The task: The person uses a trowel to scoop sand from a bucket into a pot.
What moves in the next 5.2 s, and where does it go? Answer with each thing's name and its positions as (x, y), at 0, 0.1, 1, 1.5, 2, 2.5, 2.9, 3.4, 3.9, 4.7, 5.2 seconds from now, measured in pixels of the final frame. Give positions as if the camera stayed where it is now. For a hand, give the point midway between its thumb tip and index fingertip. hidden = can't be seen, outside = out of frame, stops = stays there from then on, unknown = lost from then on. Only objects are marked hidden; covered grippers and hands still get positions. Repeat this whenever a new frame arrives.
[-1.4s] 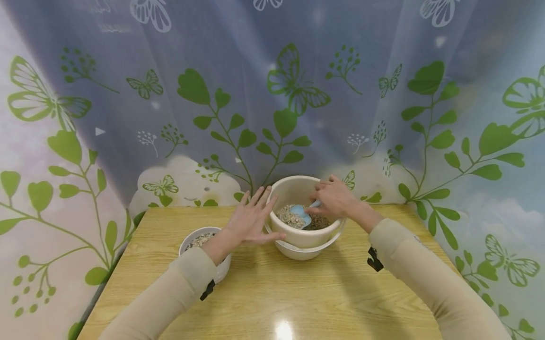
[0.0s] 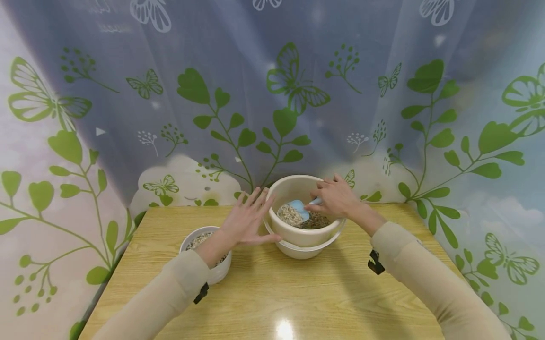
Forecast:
light blue plastic trowel: (298, 209) (298, 209) (298, 206) (297, 204) (293, 205) (283, 209) (272, 213) (258, 219) (248, 220) (234, 223) (228, 223)
left hand: (278, 212) (277, 213) (261, 220) (248, 225) (237, 231) (219, 238) (208, 242) (198, 247) stops
right hand: (308, 204) (308, 204) (309, 201) (311, 200) (307, 201) (297, 204) (288, 208) (275, 212) (264, 211) (250, 210) (245, 211)

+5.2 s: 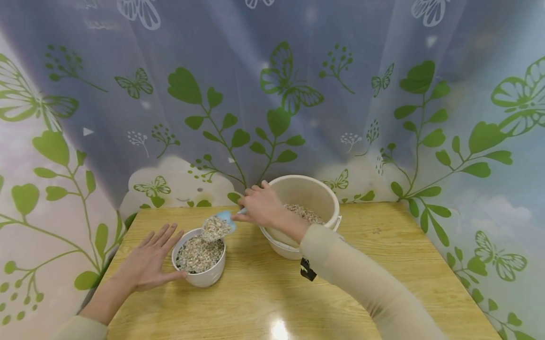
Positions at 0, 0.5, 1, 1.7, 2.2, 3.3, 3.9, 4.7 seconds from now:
light blue plastic trowel: (221, 225) (217, 227) (216, 227) (216, 226) (219, 226) (208, 237) (201, 242) (198, 234)
right hand: (239, 212) (234, 214) (232, 214) (231, 212) (237, 212) (226, 221) (219, 226) (218, 220)

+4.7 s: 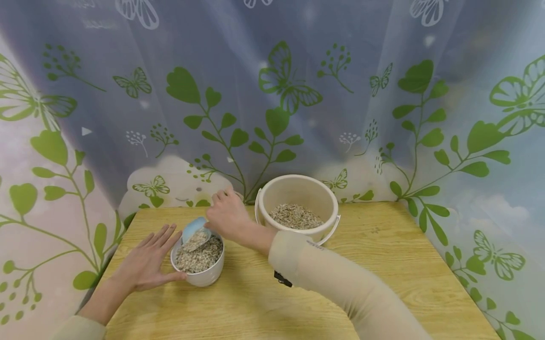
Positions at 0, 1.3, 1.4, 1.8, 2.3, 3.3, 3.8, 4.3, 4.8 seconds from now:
light blue plastic trowel: (197, 233) (206, 226) (208, 225) (217, 224) (240, 212) (289, 198) (300, 201) stops
right hand: (216, 220) (224, 211) (225, 211) (235, 209) (262, 201) (306, 192) (315, 193) stops

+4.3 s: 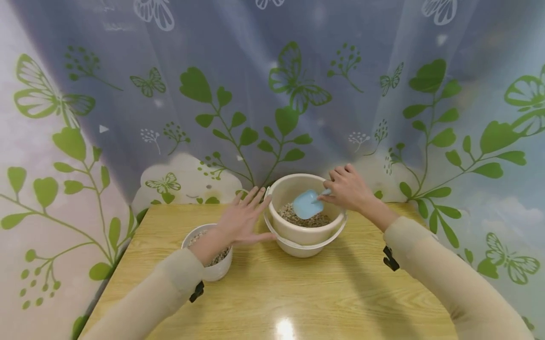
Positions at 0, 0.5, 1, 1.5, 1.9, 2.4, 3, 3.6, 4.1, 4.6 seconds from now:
light blue plastic trowel: (310, 203) (311, 202) (315, 203) (314, 206) (313, 213) (311, 215) (307, 218) (305, 220) stops
right hand: (322, 193) (320, 190) (319, 192) (317, 194) (315, 200) (315, 203) (311, 210) (311, 212) (309, 213) (305, 212)

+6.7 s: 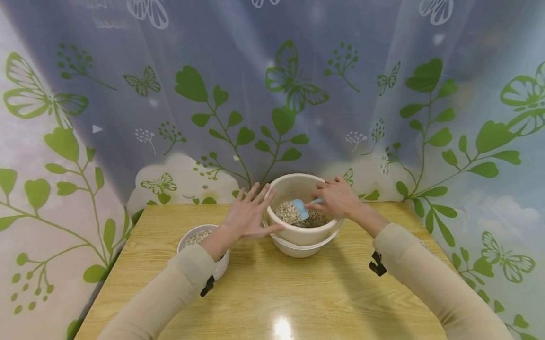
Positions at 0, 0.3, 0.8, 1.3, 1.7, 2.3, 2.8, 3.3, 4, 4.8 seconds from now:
light blue plastic trowel: (297, 210) (297, 210) (297, 209) (296, 208) (297, 207) (293, 206) (282, 209) (264, 215) (244, 224) (226, 232)
right hand: (308, 202) (309, 202) (309, 203) (310, 203) (311, 203) (307, 203) (298, 205) (280, 210) (262, 216) (247, 222)

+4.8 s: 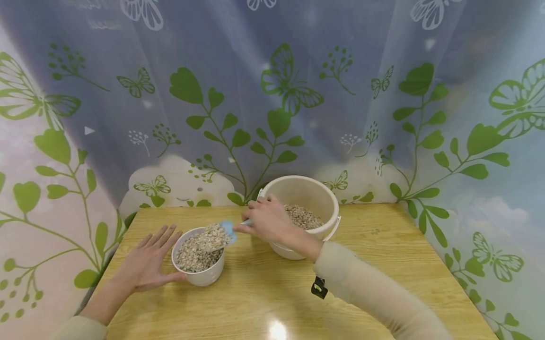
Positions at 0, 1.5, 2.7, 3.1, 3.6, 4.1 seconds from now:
light blue plastic trowel: (221, 234) (203, 238) (205, 235) (209, 232) (220, 232) (225, 233)
right hand: (243, 225) (221, 224) (223, 221) (228, 218) (236, 217) (243, 217)

